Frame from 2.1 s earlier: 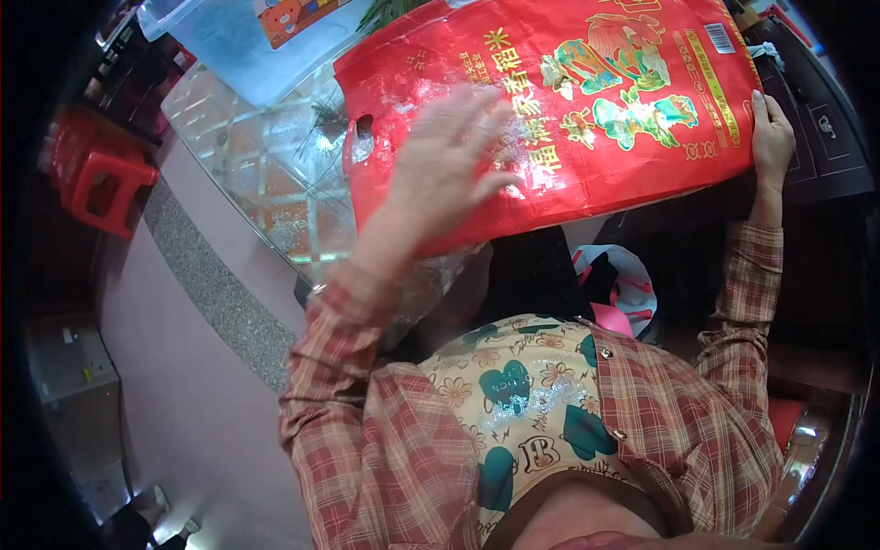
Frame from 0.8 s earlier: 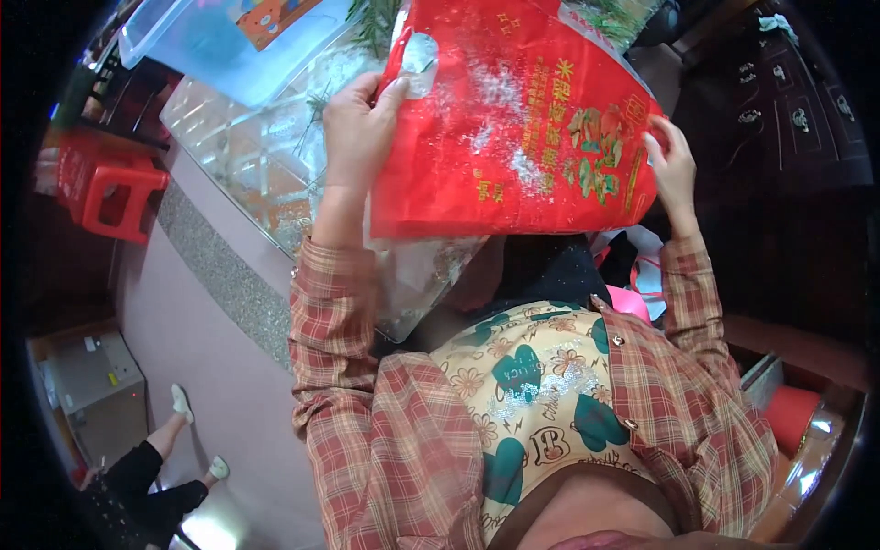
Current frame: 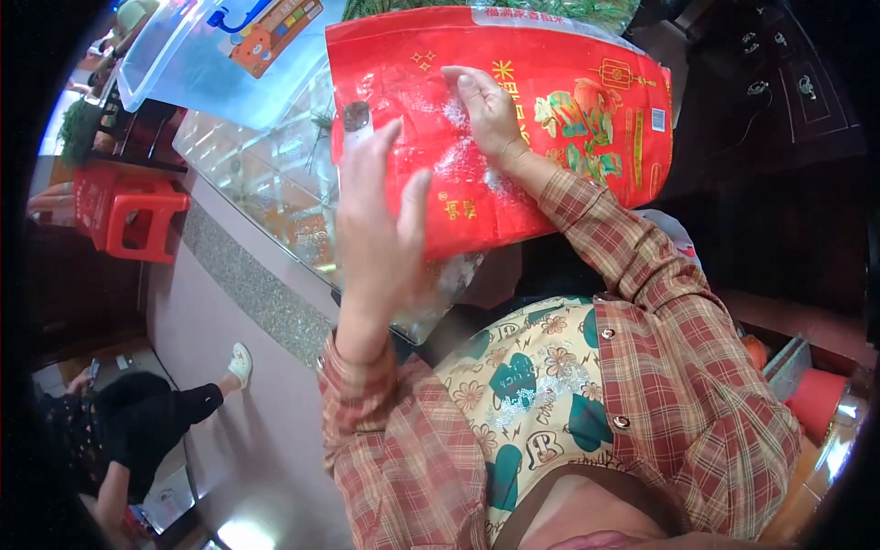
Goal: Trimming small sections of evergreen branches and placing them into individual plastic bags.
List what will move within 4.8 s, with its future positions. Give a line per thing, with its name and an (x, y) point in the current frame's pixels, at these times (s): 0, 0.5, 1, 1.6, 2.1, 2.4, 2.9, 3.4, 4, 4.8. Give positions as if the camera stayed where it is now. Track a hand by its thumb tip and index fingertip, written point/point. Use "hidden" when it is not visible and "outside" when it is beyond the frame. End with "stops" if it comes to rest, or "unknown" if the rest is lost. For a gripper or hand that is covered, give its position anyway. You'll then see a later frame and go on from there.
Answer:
red plastic rice bag: (502, 126) (505, 142) (531, 125) (525, 113) (618, 105) (647, 105) (593, 159) (581, 190) (603, 199) (619, 201)
left hand: (421, 173)/(396, 128) (478, 229)/(518, 237) (450, 200)/(502, 185) (403, 148)/(430, 128) (370, 187)/(381, 202) (362, 188)/(367, 216) (449, 158)/(455, 178) (495, 177)/(502, 196) (462, 186)/(458, 205) (616, 191)/(623, 212)
right hand: (462, 77)/(450, 70) (460, 42)/(476, 9) outside unknown

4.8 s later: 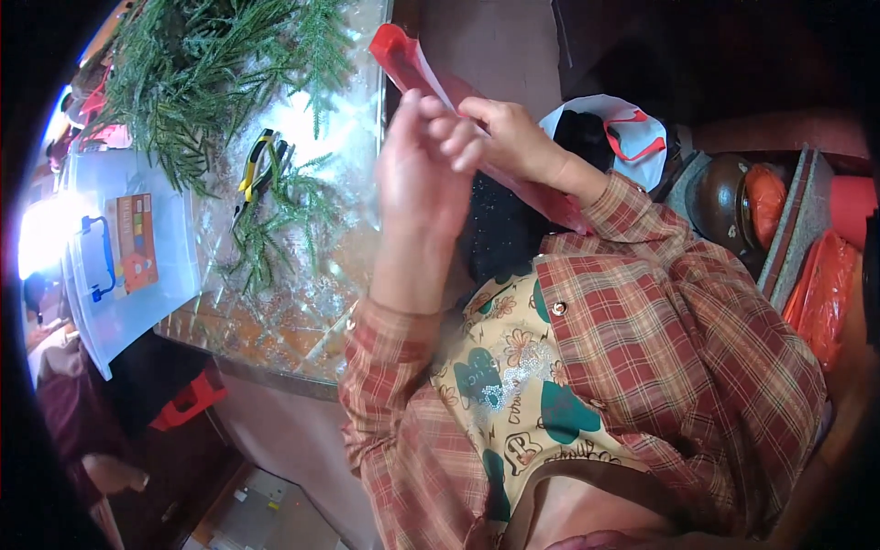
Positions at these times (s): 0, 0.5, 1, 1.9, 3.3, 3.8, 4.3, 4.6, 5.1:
red plastic rice bag: (437, 94) (484, 121) (470, 50) (472, 55) (407, 72) stops
small evergreen sprig ring: (300, 199) (300, 199) (300, 199) (300, 199) (300, 199) (300, 199) (290, 192) (236, 254) (262, 264)
small evergreen sprig ring: (256, 247) (256, 247) (256, 247) (245, 248) (292, 331) stops
left hand: (402, 95)/(420, 111) (414, 97)/(434, 102) (505, 110)/(491, 75) (255, 237)/(242, 240) (326, 322)/(325, 315) (259, 324)/(249, 325) (321, 263)/(312, 258) (262, 267)/(266, 244) (268, 285)/(273, 259)
right hand: (457, 128)/(462, 125) (505, 72)/(500, 71) (513, 55)/(505, 48) (512, 43)/(512, 14) (320, 170)/(296, 169) (301, 151)/(283, 146) (302, 168)/(288, 151) (276, 221)/(263, 215) (316, 272)/(302, 272)

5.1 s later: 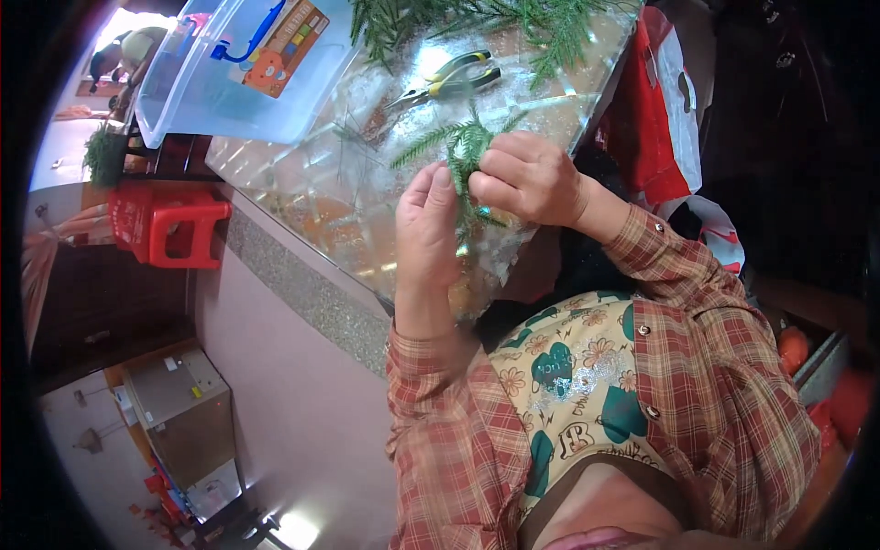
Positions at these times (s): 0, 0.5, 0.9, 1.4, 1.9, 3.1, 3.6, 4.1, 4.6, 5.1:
yellow and black pliers: (447, 80) (447, 80) (447, 80) (443, 87) (500, 138) (485, 192) (478, 198) (473, 192) (474, 186) (469, 177)
small evergreen sprig ring: (461, 148) (438, 167) (456, 198) (415, 200) (422, 188) (423, 193) (428, 191) (436, 183) (439, 171) (438, 167)
left hand: (438, 171)/(452, 155) (423, 196)/(432, 180) (435, 212)/(447, 198) (402, 232)/(405, 208) (423, 215)/(418, 197) (439, 218)/(438, 212) (446, 224)/(444, 215) (447, 214)/(446, 206) (448, 202)/(445, 197) (442, 194)/(442, 193)
right hand: (486, 192)/(484, 183) (472, 152)/(463, 128) (460, 170)/(449, 150) (462, 93)/(460, 78) (527, 164)/(485, 143) (512, 208)/(515, 185) (505, 209)/(499, 183) (502, 200)/(495, 180) (503, 193)/(482, 153) (497, 177)/(479, 153)

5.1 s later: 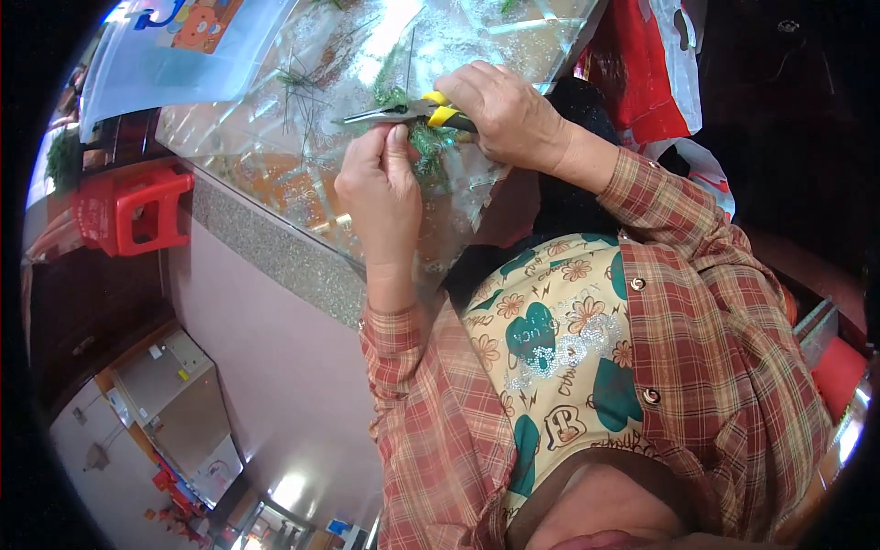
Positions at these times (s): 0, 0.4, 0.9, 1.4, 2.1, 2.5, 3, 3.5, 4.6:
yellow and black pliers: (430, 111) (459, 39) (457, 57) (490, 83) (515, 94) (478, 135) (456, 152) (448, 154) (412, 130)
small evergreen sprig ring: (392, 102) (304, 101) (293, 108) stops
small evergreen sprig ring: (430, 148) (430, 148) (430, 148) (430, 148) (355, 144) (358, 146) (402, 140) (404, 137) (375, 116)
left hand: (398, 133)/(399, 132) (302, 121)/(313, 105) (283, 135)/(270, 128) (337, 194)/(345, 172) (374, 180)/(358, 172) (392, 173)/(374, 171) (420, 178)/(415, 172) (412, 168)/(419, 165) (380, 146)/(394, 142)
right hand: (464, 111)/(441, 83) (456, 73)/(447, 57) (465, 79)/(437, 66) (500, 114)/(477, 90) (526, 132)/(502, 84) (520, 153)/(480, 104) (503, 160)/(461, 115) (490, 163)/(451, 125) (448, 134)/(420, 108)

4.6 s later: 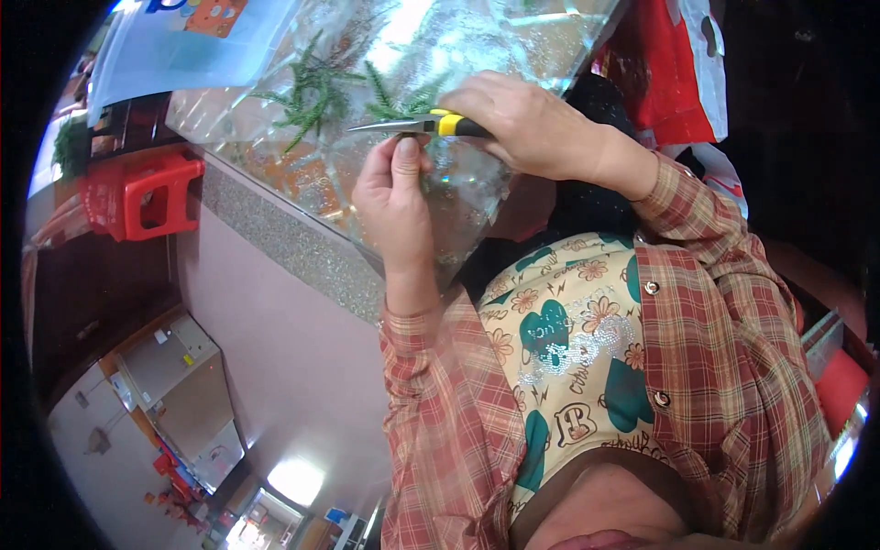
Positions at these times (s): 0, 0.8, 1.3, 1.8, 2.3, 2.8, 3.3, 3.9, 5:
yellow and black pliers: (437, 124) (466, 21) (469, 16) (482, 24) (477, 22) (461, 24) (471, 29) outside (322, 61)
small evergreen sprig ring: (311, 96) (295, 91) (221, 94) hidden hidden hidden hidden hidden hidden
small evergreen sprig ring: (403, 107) (306, 95) (228, 98) hidden hidden hidden hidden hidden hidden
pile of thin wire and needle clippings: hidden hidden (321, 65) (321, 65) (321, 65) (331, 73) (396, 54) (403, 91) (458, 83)
left hand: (404, 139)/(419, 135) (311, 119)/(280, 106) (259, 117)/(235, 111) unknown
right hand: (474, 130)/(447, 102) (485, 18)/outside (492, 20)/(485, 1) (502, 29)/(495, 9) (498, 26)/(491, 6) (493, 20)/(484, 3) (503, 30)/(492, 11) outside (342, 45)/(329, 36)

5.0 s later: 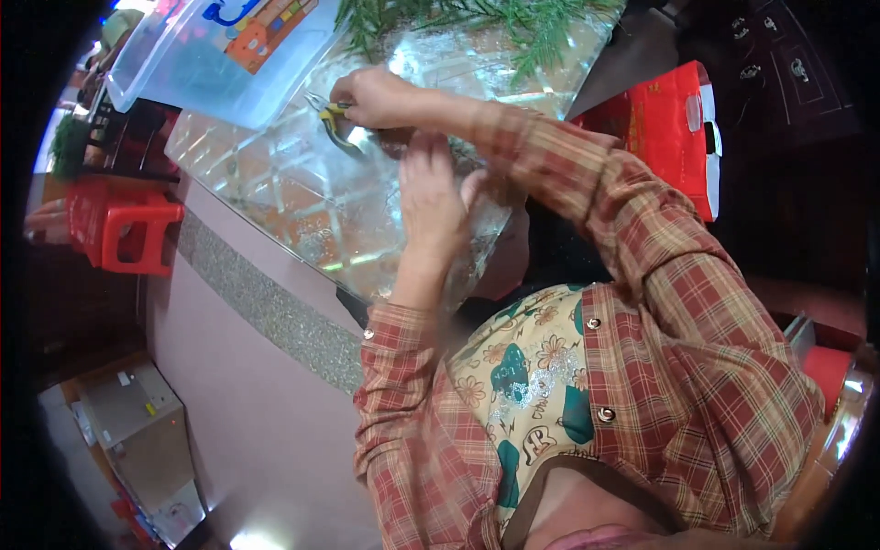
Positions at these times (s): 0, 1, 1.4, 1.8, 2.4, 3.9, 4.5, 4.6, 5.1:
red plastic rice bag: (660, 135) (655, 145) (653, 154) (598, 131) (606, 134) (589, 149) (596, 167) (600, 174) (610, 118)
yellow and black pliers: (334, 117) (373, 108) stops
pile of thin wire and needle clippings: (461, 154) (430, 156) (456, 123) (508, 111) (495, 100) (523, 101) hidden hidden hidden
left hand: (477, 172)/(439, 132) (452, 199)/(401, 143) (458, 138)/(417, 90) (504, 101)/(464, 63) (598, 151)/(594, 132) (545, 113)/(519, 82) (612, 130)/(584, 84) (623, 132)/(596, 89) (626, 161)/(619, 123)
right hand: (354, 104)/(342, 93) (681, 91)/(690, 81) (697, 138)/(704, 136) (595, 115)/(603, 120) (615, 133)/(628, 142) (618, 110)/(615, 128) (625, 110)/(621, 132) (627, 111)/(622, 129) (629, 114)/(619, 119)

